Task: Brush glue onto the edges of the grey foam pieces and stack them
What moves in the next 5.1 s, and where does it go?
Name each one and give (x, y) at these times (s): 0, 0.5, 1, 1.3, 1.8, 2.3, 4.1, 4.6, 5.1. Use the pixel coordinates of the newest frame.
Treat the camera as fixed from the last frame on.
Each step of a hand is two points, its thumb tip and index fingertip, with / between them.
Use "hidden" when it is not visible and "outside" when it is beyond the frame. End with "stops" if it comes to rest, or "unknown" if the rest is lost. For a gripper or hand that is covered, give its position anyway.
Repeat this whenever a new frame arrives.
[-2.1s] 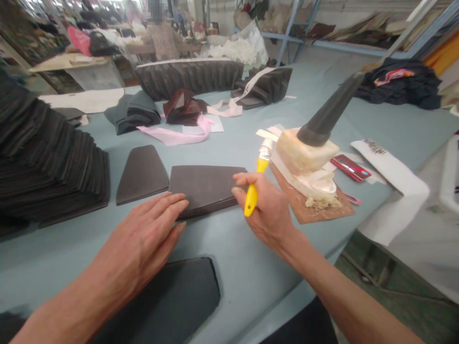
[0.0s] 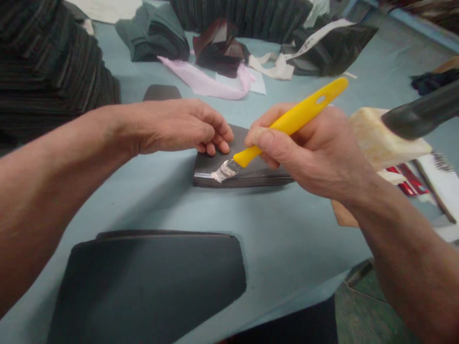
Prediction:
yellow-handled glue brush: (280, 130) (354, 131) (424, 128) (405, 123) (436, 122) (394, 134) (274, 77) (339, 99) (386, 112)
left hand: (209, 136)/(230, 147) (219, 138)/(225, 143) (215, 141)/(222, 144) (215, 143)/(221, 147) (214, 143)/(219, 145) (215, 144)/(221, 146) (234, 176)/(232, 181) unknown
right hand: (244, 130)/(249, 154) (319, 133)/(312, 150) (382, 128)/(377, 151) (370, 114)/(356, 144) (390, 116)/(377, 142) (359, 128)/(365, 151) (251, 60)/(269, 107) (322, 89)/(329, 122) (367, 103)/(367, 129)

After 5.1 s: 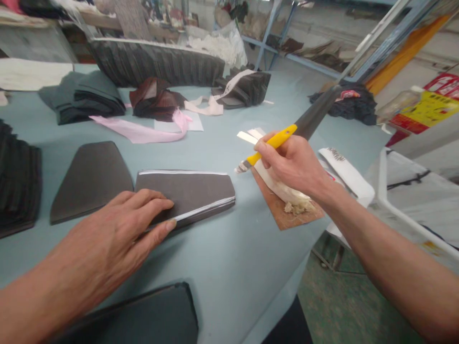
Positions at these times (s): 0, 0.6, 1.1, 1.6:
yellow-handled glue brush: (267, 148) (299, 180) (344, 222) (375, 267)
grey foam piece: (186, 193) (186, 193) (180, 185) hidden
left hand: (172, 226)/(175, 214) (165, 220)/(167, 205) (135, 204)/(137, 202) unknown
right hand: (254, 144)/(263, 160) (281, 172)/(281, 184) (314, 213)/(306, 207) unknown

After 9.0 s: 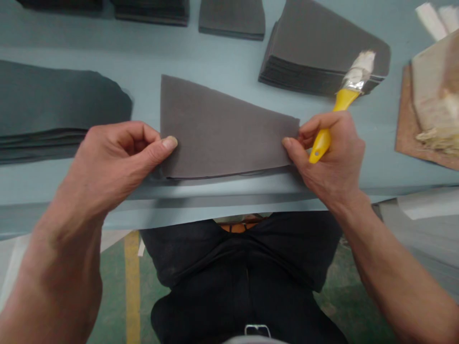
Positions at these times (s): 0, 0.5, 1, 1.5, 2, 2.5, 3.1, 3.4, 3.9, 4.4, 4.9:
yellow-handled glue brush: (341, 107) (341, 107) (340, 108) (343, 111) (316, 114) (314, 117) (307, 116) (310, 115) (265, 93) (256, 104) (275, 113)
left hand: (177, 142)/(160, 160) (177, 147)/(162, 161) (178, 150)/(162, 162) (177, 147)/(160, 148) (169, 149)/(181, 123) (169, 150)/(185, 128) (176, 145)/(186, 120) (238, 144)/(225, 109) (226, 136)/(227, 108) (222, 136)/(223, 106) (221, 129)/(199, 97)
right hand: (284, 142)/(300, 133) (283, 140)/(301, 132) (282, 142)/(299, 134) (282, 141)/(294, 137) (286, 142)/(272, 145) (288, 143)/(277, 149) (282, 139)/(276, 147) (281, 138)/(275, 146) (241, 129)/(226, 124) (234, 133)/(220, 122) (245, 139)/(240, 131)

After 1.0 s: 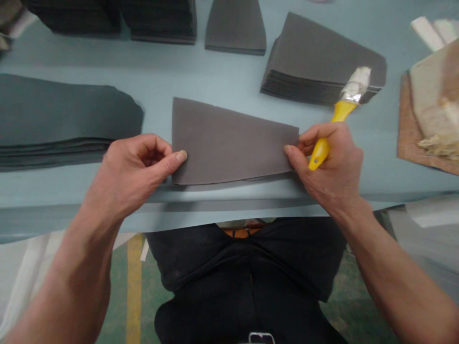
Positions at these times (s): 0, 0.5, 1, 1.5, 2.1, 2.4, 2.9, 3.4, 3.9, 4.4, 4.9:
yellow-handled glue brush: (339, 117) (342, 119) (316, 122) (314, 125) (307, 124) (310, 123) (266, 104) (258, 113) (277, 121) (273, 120) (275, 124)
left hand: (186, 156)/(170, 167) (185, 153)/(168, 154) (177, 155)/(188, 131) (177, 156)/(191, 136) (184, 151)/(193, 128) (241, 150)/(229, 118) (230, 142)/(231, 116) (227, 143)/(228, 114) (225, 136)/(205, 107) (234, 150)/(229, 118) (249, 163)/(243, 128)
right hand: (284, 148)/(301, 140) (284, 148)/(296, 143) (288, 148)/(274, 151) (290, 149)/(279, 155) (284, 145)/(278, 153) (283, 144)/(277, 152) (245, 136)/(230, 132) (238, 140)/(224, 130) (248, 145)/(243, 138) (254, 147)/(241, 136) (255, 152)/(244, 143)

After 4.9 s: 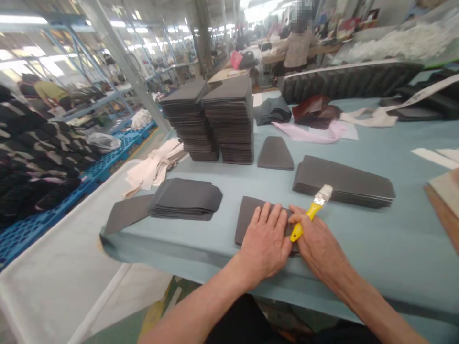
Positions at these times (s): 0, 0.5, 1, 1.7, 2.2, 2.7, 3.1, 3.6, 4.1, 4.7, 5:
yellow-handled glue brush: (311, 212) (314, 212) (314, 212) (315, 203) (267, 190) (213, 168) (223, 160) (309, 176) (343, 202) (350, 213) (354, 207)
dark fabric panel: (186, 195) (186, 195) (186, 195) (187, 189) (184, 188) (181, 188) (189, 180) (240, 199) (276, 216) (283, 223) (284, 221)
left hand: (293, 238)/(287, 211) (209, 211)/(204, 195) (202, 206)/(201, 194) (198, 194)/(203, 194) (195, 193)/(195, 204) (196, 197)/(199, 200) (172, 188)/(176, 184) (201, 205)/(204, 196) (227, 218)/(234, 212) (243, 221)/(238, 216) (244, 217)/(237, 214)
right hand: (297, 229)/(288, 221) (298, 230)/(289, 223) (296, 228)/(290, 223) (291, 223)/(293, 222) (250, 208)/(251, 204) (211, 184)/(203, 179) (217, 177)/(211, 175) (290, 198)/(291, 194) (323, 227)/(329, 219) (322, 225)/(329, 224) (325, 221)/(328, 220)

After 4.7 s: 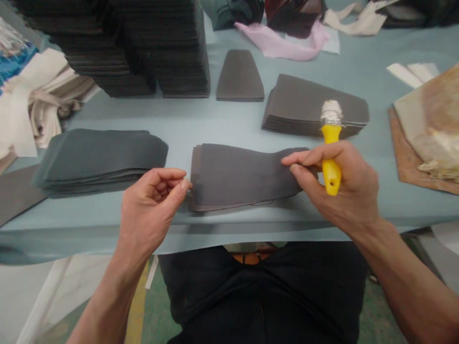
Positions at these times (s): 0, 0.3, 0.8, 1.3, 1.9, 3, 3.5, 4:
yellow-handled glue brush: (331, 147) (342, 136) (321, 132) (301, 96) (317, 120) (352, 148) (342, 148) (340, 153)
dark fabric panel: (245, 176) (246, 174) (240, 174) (227, 174) (232, 173) (237, 164) (241, 175) (239, 182)
left hand: (191, 184)/(186, 177) (194, 177)/(187, 175) (202, 191)/(182, 166) (169, 156)/(171, 148) (208, 168)/(213, 135) (206, 136)/(197, 144) (209, 142)/(202, 151) (206, 151)/(202, 162)
right hand: (292, 170)/(301, 167) (297, 163)/(304, 161) (287, 159)/(290, 156) (265, 142)/(261, 141) (278, 165)/(276, 167) (307, 162)/(315, 166) (301, 162)/(308, 167) (302, 167)/(304, 171)

